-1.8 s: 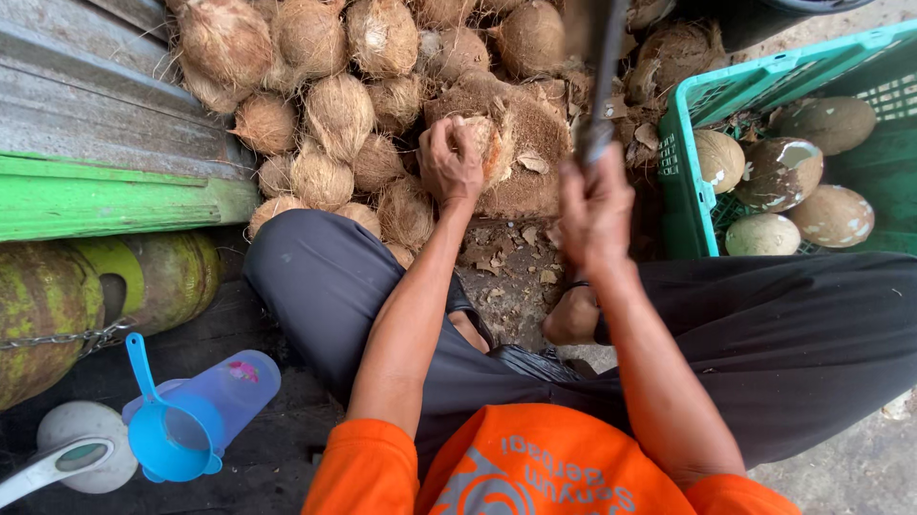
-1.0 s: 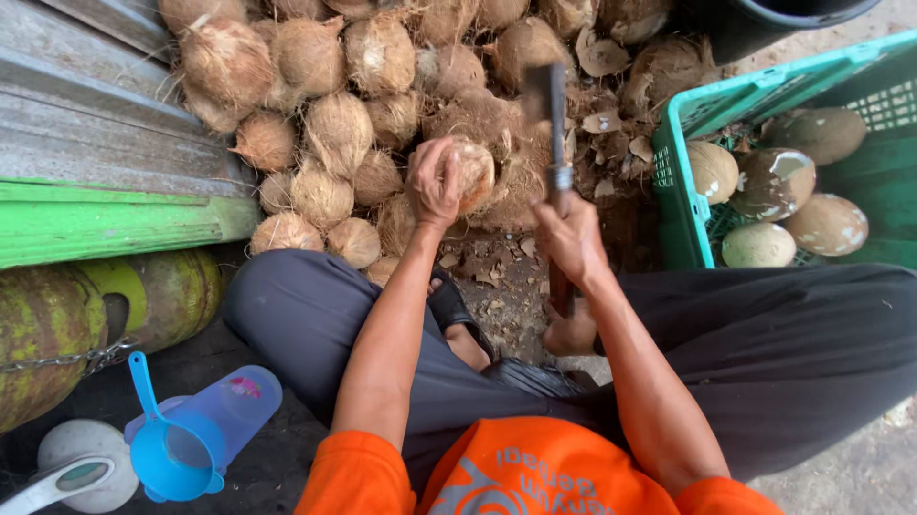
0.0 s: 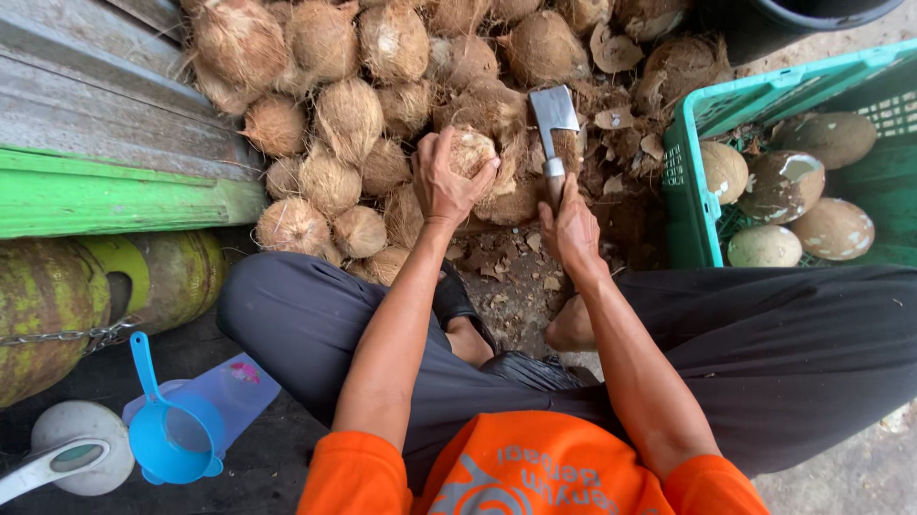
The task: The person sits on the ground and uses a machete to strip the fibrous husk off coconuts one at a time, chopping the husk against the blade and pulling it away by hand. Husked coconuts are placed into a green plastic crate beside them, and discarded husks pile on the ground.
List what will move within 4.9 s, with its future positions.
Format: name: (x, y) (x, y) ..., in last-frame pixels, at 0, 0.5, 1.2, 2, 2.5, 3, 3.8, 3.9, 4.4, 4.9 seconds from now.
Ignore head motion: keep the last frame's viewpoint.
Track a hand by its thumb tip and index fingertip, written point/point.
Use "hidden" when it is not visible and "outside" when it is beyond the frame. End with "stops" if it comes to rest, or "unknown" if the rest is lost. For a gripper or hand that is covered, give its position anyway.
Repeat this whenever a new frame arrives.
cleaver-like machete with wooden handle: (553, 167) (555, 158) (555, 158) (555, 158) (555, 158) (555, 158) (545, 209) (577, 205) (617, 190) (595, 200)
brown coconut: (464, 159) (450, 158) (458, 152) (454, 155) (435, 150) (442, 149) (462, 164) (457, 162) (472, 159) (485, 164)
tuft of coconut husk fiber: hidden (480, 184) (482, 195) (481, 234) (504, 324) hidden hidden hidden hidden hidden
left hand: (491, 167)/(455, 134) (461, 154)/(437, 126) (484, 143)/(452, 121) (488, 170)/(457, 110) (454, 128)/(421, 117) (472, 140)/(419, 118) (465, 133)/(426, 137) (462, 131)/(436, 138) (455, 114)/(433, 134) (476, 118)/(445, 142)
right hand: (543, 203)/(577, 168) (485, 189)/(491, 150) (489, 196)/(497, 207) (485, 240)/(499, 236) (526, 349)/(541, 342) (630, 51)/outside (534, 237)/(537, 228) (562, 230)/(568, 221) (576, 198)/(586, 193) (563, 219)/(562, 222)

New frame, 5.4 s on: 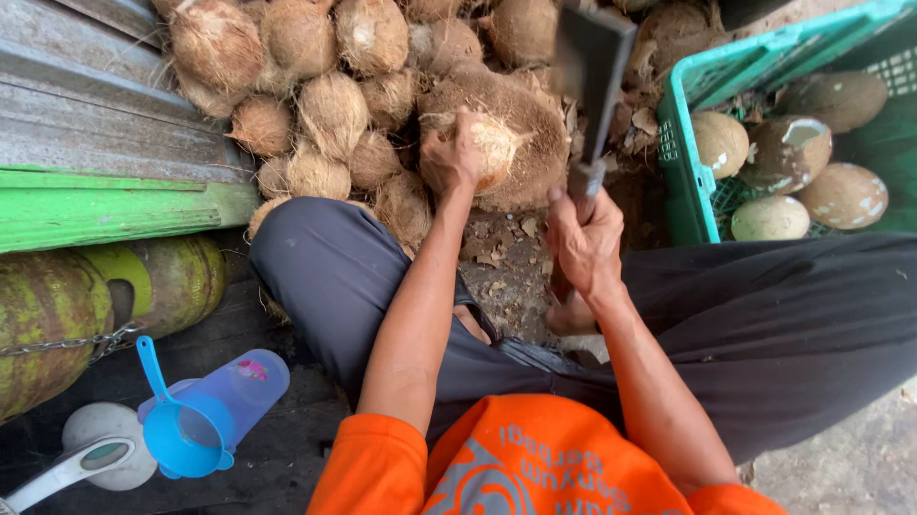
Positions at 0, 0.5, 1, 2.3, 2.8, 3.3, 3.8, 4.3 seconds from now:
cleaver-like machete with wooden handle: (587, 176) (572, 193) (534, 195) (546, 190) (546, 190) (541, 192) (548, 182) (547, 185)
left hand: (461, 111)/(444, 138) (461, 112)/(449, 140) (464, 111)/(449, 139) (472, 116)/(457, 143) (462, 117)/(456, 143) (468, 112)/(458, 133) stops
right hand: (552, 199)/(556, 220) (535, 201)/(541, 218) (515, 208)/(529, 231) (524, 206)/(531, 227) (527, 212)/(540, 217) (524, 207)/(534, 222) stops

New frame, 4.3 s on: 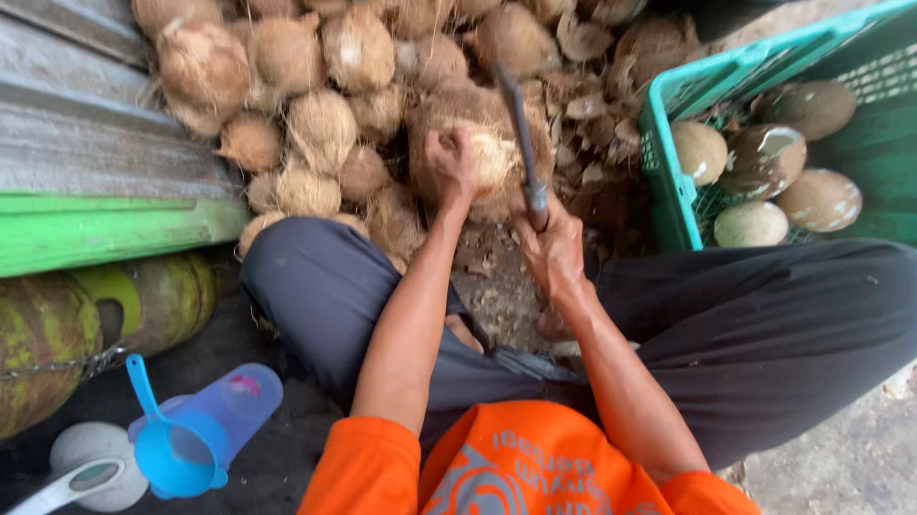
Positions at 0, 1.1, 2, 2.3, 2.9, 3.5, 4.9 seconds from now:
cleaver-like machete with wooden handle: (534, 195) (513, 199) (540, 184) (573, 177) (538, 195) (498, 206) (561, 188)
brown coconut: (474, 160) (439, 171) (470, 156) stops
left hand: (458, 126)/(452, 147) (428, 140)/(416, 151) (462, 116)/(459, 128) (454, 116)/(461, 140) (454, 115)/(459, 133) (450, 120)/(459, 146) (461, 124)/(461, 131)
right hand: (514, 214)/(525, 228) (501, 224)/(520, 239) (518, 207)/(526, 219) (539, 200)/(544, 221) (516, 208)/(524, 228) (498, 225)/(511, 227) (533, 211)/(540, 229)

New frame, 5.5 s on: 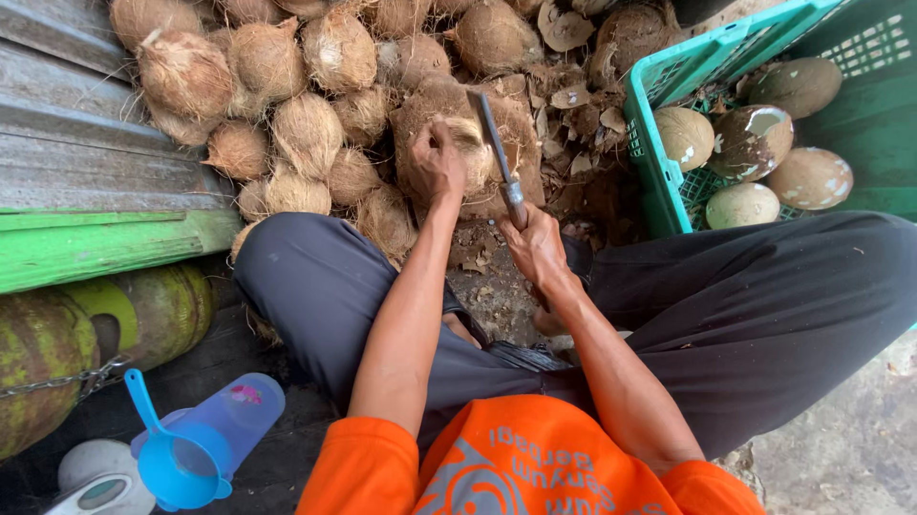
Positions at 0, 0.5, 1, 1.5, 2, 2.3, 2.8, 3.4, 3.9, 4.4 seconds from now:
cleaver-like machete with wooden handle: (512, 193) (511, 192) (533, 191) (517, 198) (521, 193) (553, 183) (508, 194) (516, 189) (524, 190) (529, 196)
left hand: (436, 121)/(441, 129) (436, 122)/(443, 131) (440, 125)/(442, 124) (429, 134)/(421, 141) (441, 113)/(444, 134) (441, 120)/(443, 141) (436, 125)/(443, 151) (438, 127)/(446, 146) (444, 131)/(446, 138) (450, 124)/(441, 131)
right hand: (498, 214)/(503, 222) (496, 212)/(508, 215) (517, 220)/(532, 238) (504, 228)/(524, 242) (503, 208)/(517, 228) (518, 200)/(532, 226) (511, 208)/(513, 212) (507, 208)/(520, 222) (516, 222)/(535, 235) (510, 222)/(528, 237)

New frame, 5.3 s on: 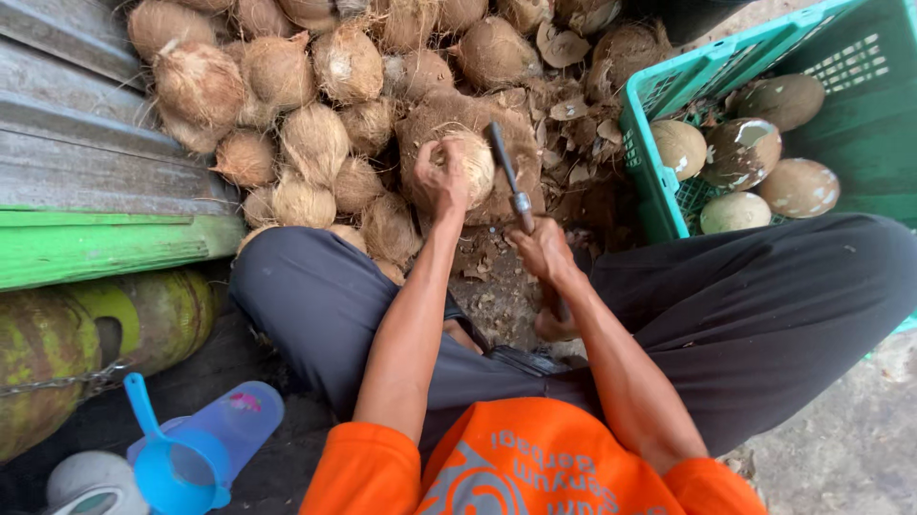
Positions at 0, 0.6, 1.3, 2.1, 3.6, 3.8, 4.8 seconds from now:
cleaver-like machete with wooden handle: (520, 203) (513, 208) (549, 192) (507, 204) (521, 192) (512, 205) (520, 207)
left hand: (447, 139)/(447, 154) (435, 139)/(440, 150) (435, 134)/(435, 151) (441, 139)/(443, 152) (432, 146)/(439, 160) (436, 147)/(440, 161) (433, 156)/(436, 143)

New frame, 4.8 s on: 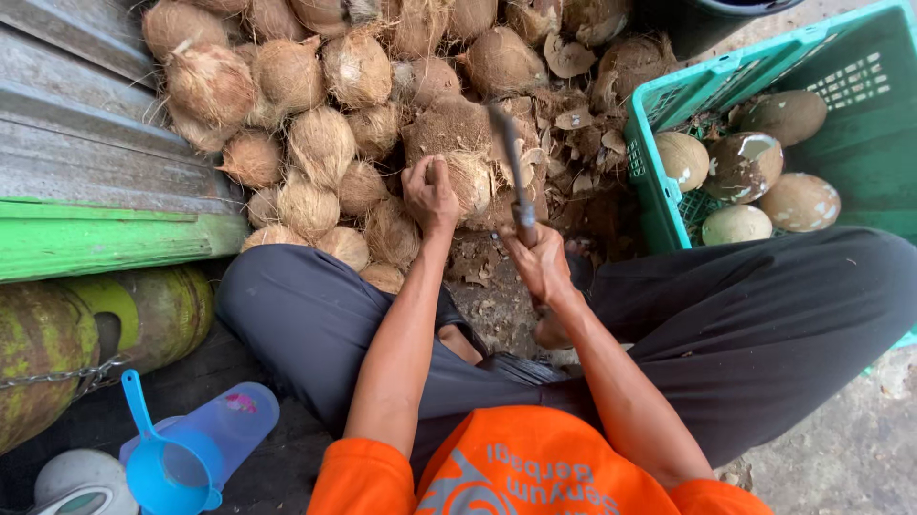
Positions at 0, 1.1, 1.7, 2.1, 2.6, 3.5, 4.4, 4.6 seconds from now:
cleaver-like machete with wooden handle: (523, 215) (505, 219) (546, 200) (556, 194) (513, 214) (512, 217) (509, 215) (534, 204)
left hand: (438, 162)/(440, 150) (437, 148)/(441, 162) (451, 148)/(449, 163) (456, 150)/(451, 164) (452, 149)/(452, 164) (453, 164)/(433, 154) (443, 139)/(447, 154) (443, 144)/(447, 158)
right hand: (502, 237)/(518, 251) (492, 239)/(516, 261) (515, 221)/(523, 250) (523, 214)/(532, 247) (501, 235)/(513, 254) (499, 244)/(512, 260) (498, 240)/(501, 251) (505, 223)/(514, 246)

